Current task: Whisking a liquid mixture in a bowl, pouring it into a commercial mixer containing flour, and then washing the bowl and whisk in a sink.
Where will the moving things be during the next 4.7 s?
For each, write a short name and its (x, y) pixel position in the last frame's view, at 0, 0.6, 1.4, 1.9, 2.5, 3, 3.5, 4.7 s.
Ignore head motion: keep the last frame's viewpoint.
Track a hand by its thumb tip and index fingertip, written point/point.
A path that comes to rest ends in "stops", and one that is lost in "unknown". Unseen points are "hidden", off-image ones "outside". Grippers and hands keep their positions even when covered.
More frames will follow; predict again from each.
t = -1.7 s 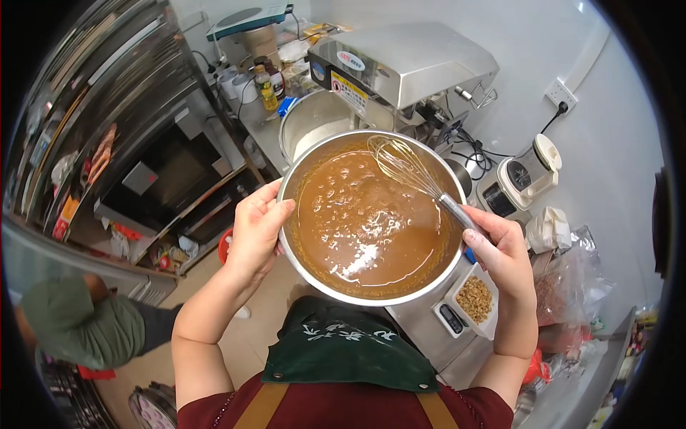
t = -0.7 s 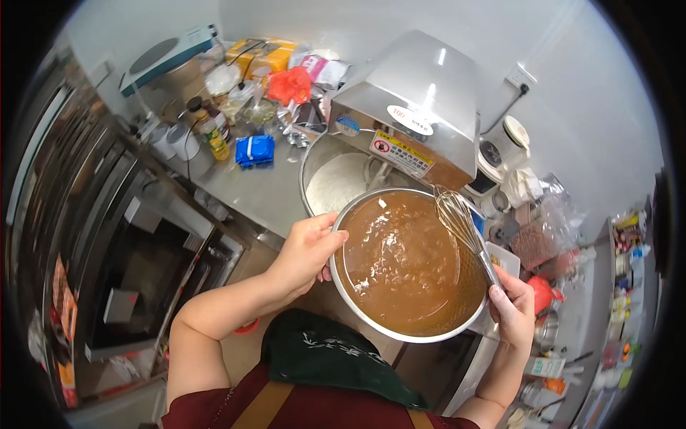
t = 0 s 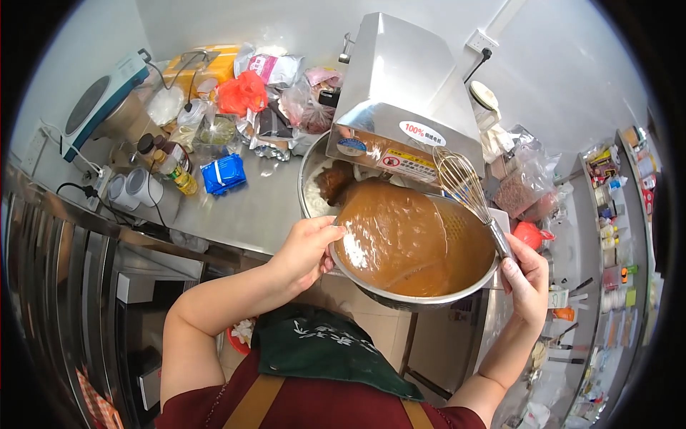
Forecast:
large dimpled steel mixing bowl: (414, 242) (418, 243) (439, 257) (435, 256) (436, 256) (437, 258) (438, 255) (440, 253)
metal wire whisk: (479, 207) (462, 149) (464, 207) (410, 199) (438, 221) (418, 212) (426, 188) (416, 214)
left hand: (343, 229)/(349, 227) (350, 244)/(349, 245) (364, 253)/(369, 254) (363, 253)/(371, 255) (363, 251)/(369, 253) (364, 252)/(372, 252) (363, 251)/(365, 254) (364, 259)/(375, 260)
right hand: (505, 261)/(501, 233) (510, 212)/(501, 174) (514, 213)/(517, 189) (441, 182)/(440, 177) (467, 193)/(461, 186) (456, 199)/(447, 193) (464, 175)/(457, 167) (447, 178)/(442, 176)

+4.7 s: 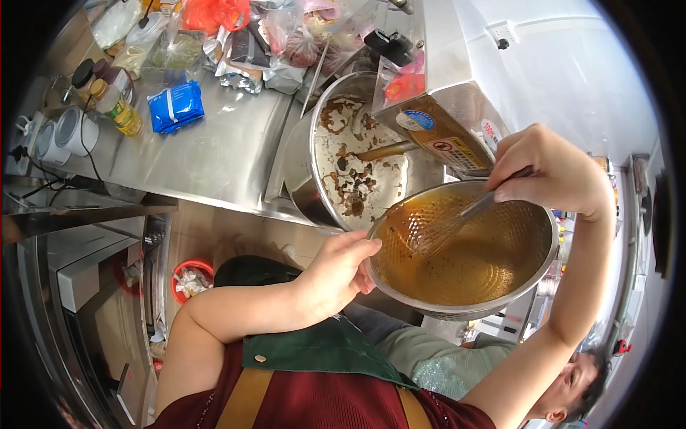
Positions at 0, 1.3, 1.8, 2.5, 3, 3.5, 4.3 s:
metal wire whisk: (463, 216) (468, 201) (449, 209) (458, 229) (454, 184) (463, 215) (466, 214)
right hand: (507, 195)/(500, 188) (509, 197)/(504, 189) (490, 208)/(485, 198) (498, 216)/(492, 208) (496, 188)/(492, 179) (508, 200)/(502, 188) (511, 201)/(507, 191)

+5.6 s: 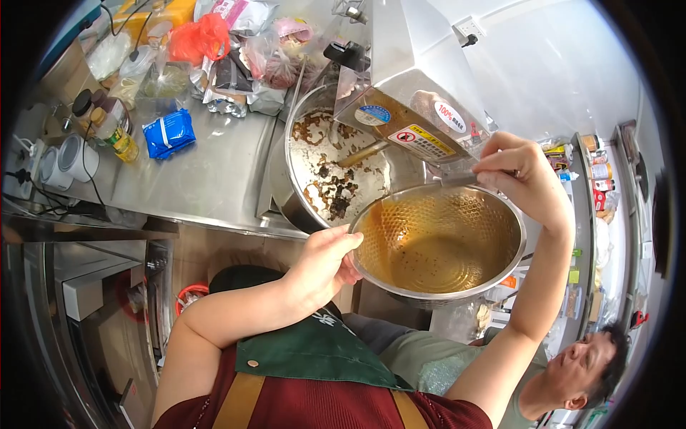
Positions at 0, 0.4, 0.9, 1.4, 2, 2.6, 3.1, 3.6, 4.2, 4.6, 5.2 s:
large dimpled steel mixing bowl: (437, 245) (436, 240) (435, 241) (435, 244) (435, 242) (434, 241) (451, 285) (412, 211) (391, 184) (398, 188) (500, 232)
metal wire whisk: (443, 181) (434, 201) (434, 193) (445, 185) (443, 216) (453, 183) (472, 249) (420, 217) (399, 193) (404, 198) (524, 223)
left hand: (360, 235)/(362, 240) (355, 232)/(357, 239) (355, 231)/(355, 238) (355, 230)/(354, 237) (356, 230)/(356, 237) (354, 231)/(352, 237) (405, 261)/(411, 247) (383, 214)/(378, 198) (370, 200)/(347, 191) (379, 207)/(372, 198) (447, 255)/(444, 245)
right hand: (486, 178)/(483, 172) (479, 186)/(474, 179) (474, 189)/(470, 181) (487, 181)/(482, 174) (478, 201)/(473, 196) (491, 181)/(486, 173) (500, 258)/(503, 246) (433, 232)/(432, 225) (407, 213)/(407, 203) (416, 215)/(417, 207) (534, 270)/(547, 261)

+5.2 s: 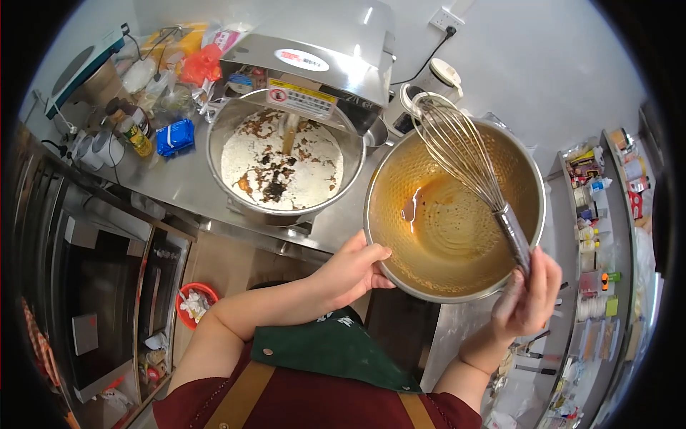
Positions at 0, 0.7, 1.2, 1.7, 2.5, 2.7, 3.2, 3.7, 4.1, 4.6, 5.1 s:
large dimpled steel mixing bowl: (454, 210) (251, 144) (309, 83) (208, 106) (300, 172) (312, 206) (412, 259) (371, 199) (377, 191) (382, 188) (382, 188)
metal wire whisk: (485, 188) (28, 227) (27, 213) (26, 202) (124, 182) (194, 187) (414, 252) (379, 204) (381, 194) (387, 191) (387, 191)
left hand: (387, 249)/(390, 240) (282, 227)/(308, 209) (292, 196)/(326, 172) (294, 200)/(332, 180) (307, 238)/(330, 227) (286, 233)/(307, 228) (365, 264)/(377, 257) (347, 218)/(344, 210) (353, 216)/(345, 215) (263, 287)/(263, 288) (279, 373)/(285, 374)
right hand: (518, 267)/(537, 247) (187, 159)/(122, 112) unknown

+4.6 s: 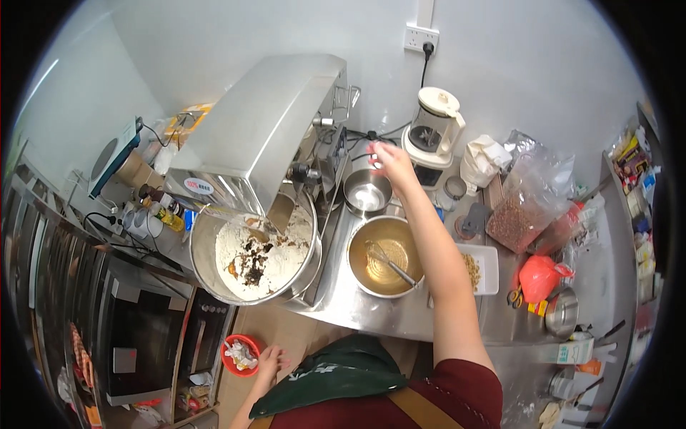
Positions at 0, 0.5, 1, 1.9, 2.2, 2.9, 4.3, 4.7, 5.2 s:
mixer's wire safety guard: (345, 102) (349, 100) (285, 40) (243, 244) (247, 248) stops
left hand: (276, 348)/(279, 347) (299, 420)/(306, 422) (293, 404)/(296, 404) (286, 409)/(289, 411) (278, 412)/(281, 408) (283, 407)/(284, 408) (281, 399)/(282, 400) (281, 398)/(282, 400) unknown
right hand: (375, 146)/(369, 145) (368, 68)/(364, 77) (343, 7)/(339, 5) (322, 249)/(311, 244) (338, 200)/(338, 179) (327, 193)/(332, 169) (329, 192)/(334, 168) (334, 194)/(340, 172) (330, 196)/(336, 173)

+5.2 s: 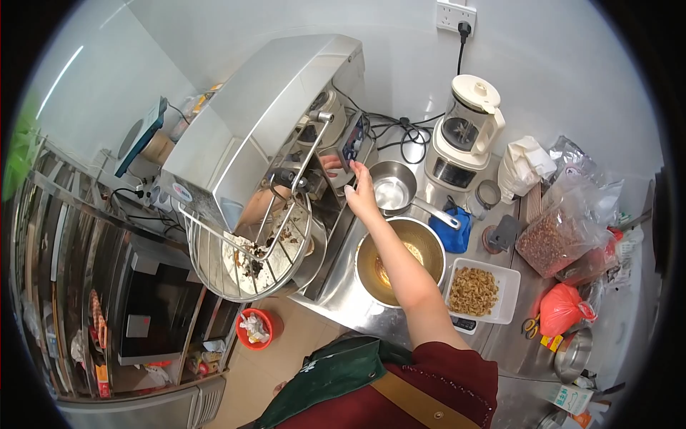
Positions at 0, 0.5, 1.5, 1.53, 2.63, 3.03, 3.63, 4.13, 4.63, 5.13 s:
large dimpled steel mixing bowl: (400, 262) (400, 262) (400, 262) (400, 262) (400, 262) (400, 262) (400, 262) (400, 262) (397, 268) (323, 342)
metal wire whisk: (384, 264) (384, 264) (384, 264) (384, 264) (384, 264) (384, 264) (384, 264) (384, 264) (399, 277) (333, 346)
right hand: (350, 187)/(359, 163) (353, 187)/(361, 163) (426, 310)/(427, 306) (427, 311)/(429, 308) (391, 330)/(391, 328) (398, 336)/(398, 335) (404, 307)/(402, 306) (401, 294)/(394, 304) (416, 300)/(413, 301) (371, 352)/(369, 354)

